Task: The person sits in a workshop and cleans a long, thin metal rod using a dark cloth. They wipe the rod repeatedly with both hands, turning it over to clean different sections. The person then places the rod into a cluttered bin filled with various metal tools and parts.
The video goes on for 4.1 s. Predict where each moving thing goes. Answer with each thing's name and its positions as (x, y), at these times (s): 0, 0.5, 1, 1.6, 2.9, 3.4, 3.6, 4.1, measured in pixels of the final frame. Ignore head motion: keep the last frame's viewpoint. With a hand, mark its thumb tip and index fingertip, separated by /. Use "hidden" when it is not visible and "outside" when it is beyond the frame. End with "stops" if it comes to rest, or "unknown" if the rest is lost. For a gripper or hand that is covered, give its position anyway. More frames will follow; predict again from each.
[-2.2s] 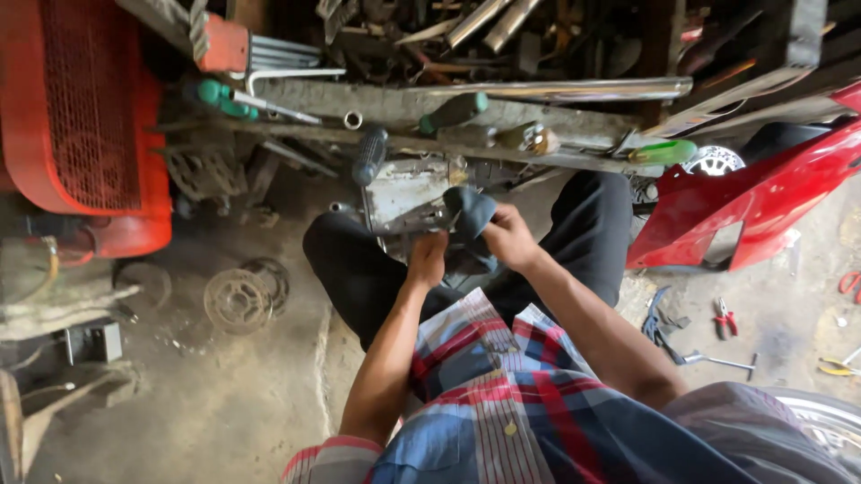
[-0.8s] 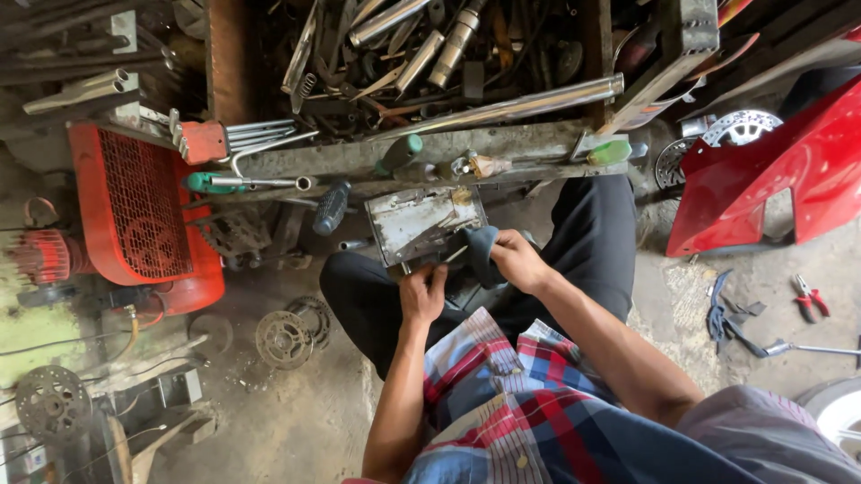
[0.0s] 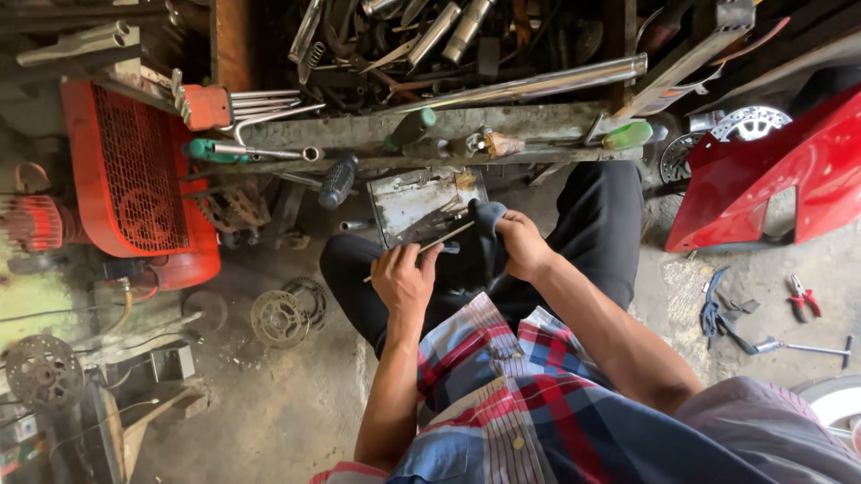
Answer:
dark cloth: (487, 229) (472, 225) (471, 202) (473, 209) (470, 209) (478, 220) (476, 221) (451, 224)
long thin metal rod (hex key): (421, 250) (433, 236) (449, 238) (460, 238) (463, 234) (444, 252) (440, 250) (447, 246)
left hand: (439, 243)/(420, 250) (435, 240)/(428, 253) (438, 261)/(439, 274) (444, 263)/(442, 288) (446, 265)/(454, 285) (420, 270)/(426, 285) (419, 274)/(422, 293) (437, 276)/(438, 298)
right hand: (484, 215)/(474, 215) (471, 222)/(465, 225) (480, 197)/(468, 190) (483, 203)/(471, 203) (479, 197)/(465, 193) (495, 195)/(482, 199) (489, 194)/(462, 196) (459, 223)/(456, 226)

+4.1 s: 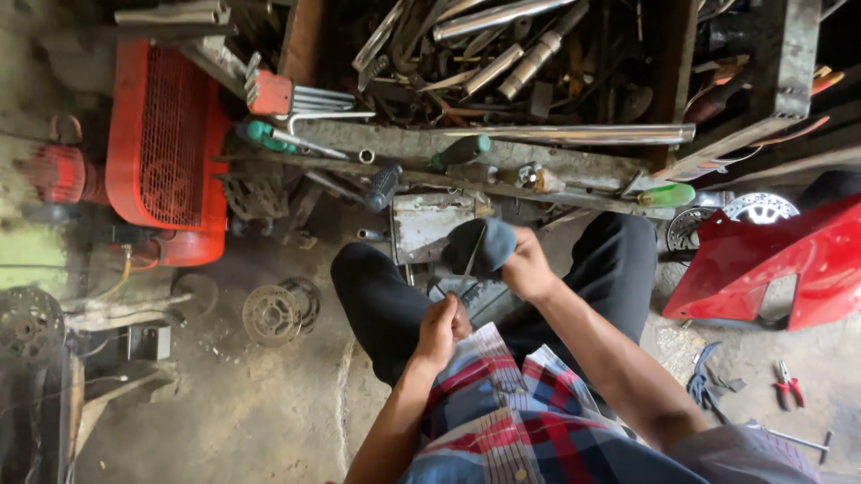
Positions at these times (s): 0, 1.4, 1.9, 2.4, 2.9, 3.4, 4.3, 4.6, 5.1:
dark cloth: (479, 246) (470, 252) (479, 235) (487, 251) (473, 256) (445, 297) (472, 301) (472, 305) (463, 291)
long thin metal rod (hex key): (470, 266) (460, 275) (470, 275) (481, 279) (469, 266) (423, 281) (404, 290) (402, 297) (384, 277)
left hand: (451, 294)/(449, 316) (461, 301)/(457, 302) (463, 305)/(472, 313) (472, 309)/(481, 316) (475, 300)/(477, 299) (421, 288)/(424, 281) (348, 285)/(348, 284) (360, 292)/(365, 282) (360, 276)/(364, 262)
right hand: (488, 246)/(484, 249) (470, 252)/(469, 260) (483, 226)/(474, 236) (493, 234)/(476, 241) (472, 260)/(468, 266) (451, 306)/(448, 299) (478, 309)/(478, 307) (477, 310)/(475, 311) (471, 302)/(471, 299)

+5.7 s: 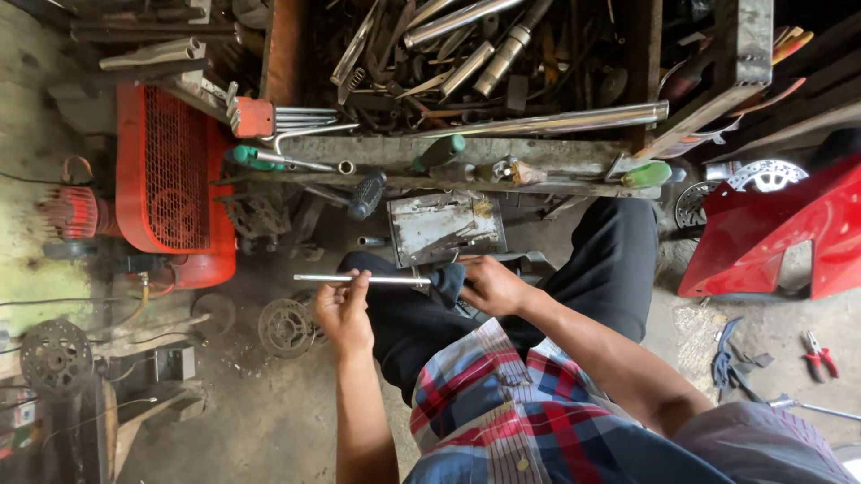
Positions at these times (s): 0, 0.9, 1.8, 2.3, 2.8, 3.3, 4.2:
dark cloth: (447, 282) (443, 279) (449, 269) (456, 263) (483, 240) (480, 250) (481, 257)
long thin metal rod (hex key): (362, 278) (362, 273) (417, 278) (437, 275) (405, 280) (190, 149) hidden
left hand: (365, 277)/(358, 274) (373, 270)/(364, 272) (425, 278)/(412, 272) (442, 279)/(436, 276) (412, 288)/(404, 288) (230, 136)/(222, 133) (288, 17)/(291, 11)
right hand: (456, 290)/(453, 287) (457, 288)/(467, 286) (456, 272)/(461, 270) (457, 269)/(461, 271) (490, 242)/(483, 245) (479, 251)/(477, 257) (479, 261)/(479, 265)

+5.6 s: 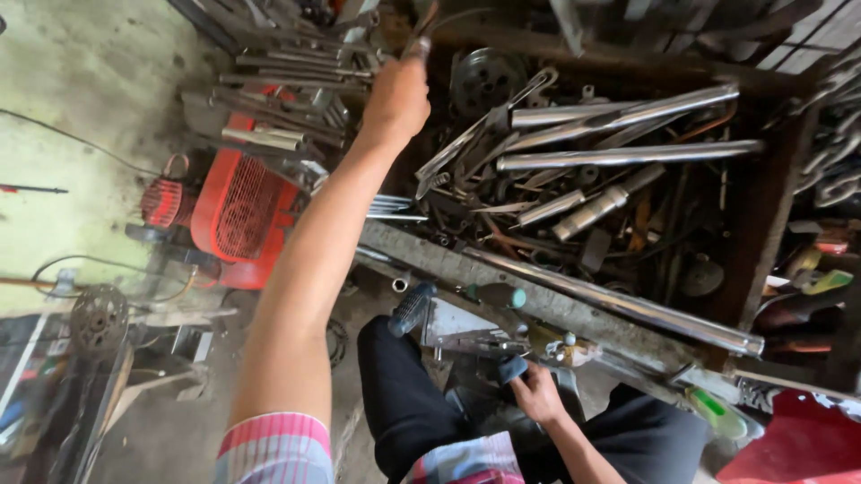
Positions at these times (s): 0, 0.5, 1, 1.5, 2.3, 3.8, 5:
long thin metal rod (hex key): (420, 51) (408, 101) (410, 103) (395, 127) (382, 165) (374, 181) (384, 192)
left hand: (417, 93)/(417, 82) (402, 130)/(405, 122) (392, 127)/(399, 111) (400, 138)/(398, 127) (395, 164)/(392, 161) (359, 155)/(361, 159) (635, 224)/(626, 205)
right hand: (508, 375)/(510, 378) (505, 375)/(505, 378) (505, 375)/(506, 378) (503, 376)/(505, 377) (503, 374)/(504, 374) (503, 380)/(504, 377) (504, 362)/(501, 357)

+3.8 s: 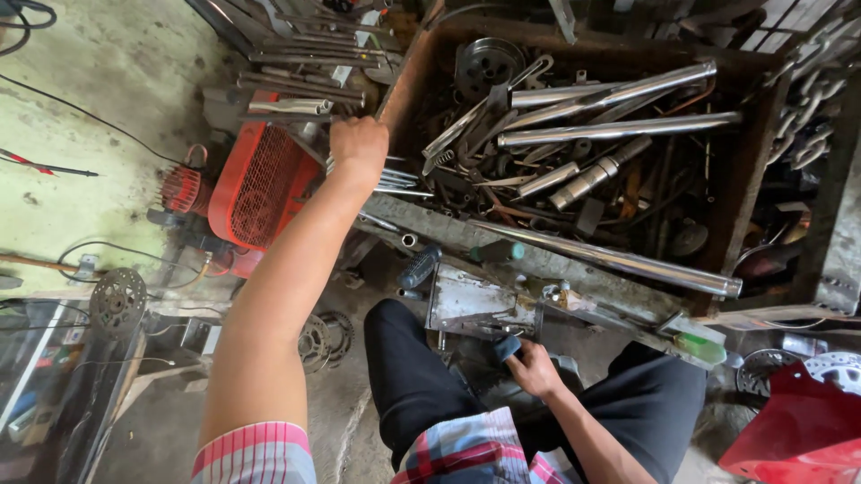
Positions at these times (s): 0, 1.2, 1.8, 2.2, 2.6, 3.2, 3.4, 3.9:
dark cloth: (507, 347) (508, 332) (502, 328) (509, 328) (512, 330) (509, 334) (507, 337) (518, 338)
thick L-shaped hex key: hidden hidden hidden hidden hidden (678, 166) (643, 175) (491, 161)
left hand: (371, 137)/(372, 142) (624, 185)/(616, 169) (674, 190)/(686, 171) (673, 180)/(675, 173) (681, 174)/(678, 175) (674, 179)/(675, 170) (631, 180)/(633, 177) (470, 163)/(477, 158)
right hand: (506, 355)/(508, 354) (507, 337)/(504, 333) (502, 333)/(501, 330) (509, 338)/(504, 332) (511, 338)/(507, 332) (507, 339)/(498, 332) (506, 337)/(500, 330) (514, 329)/(510, 334)

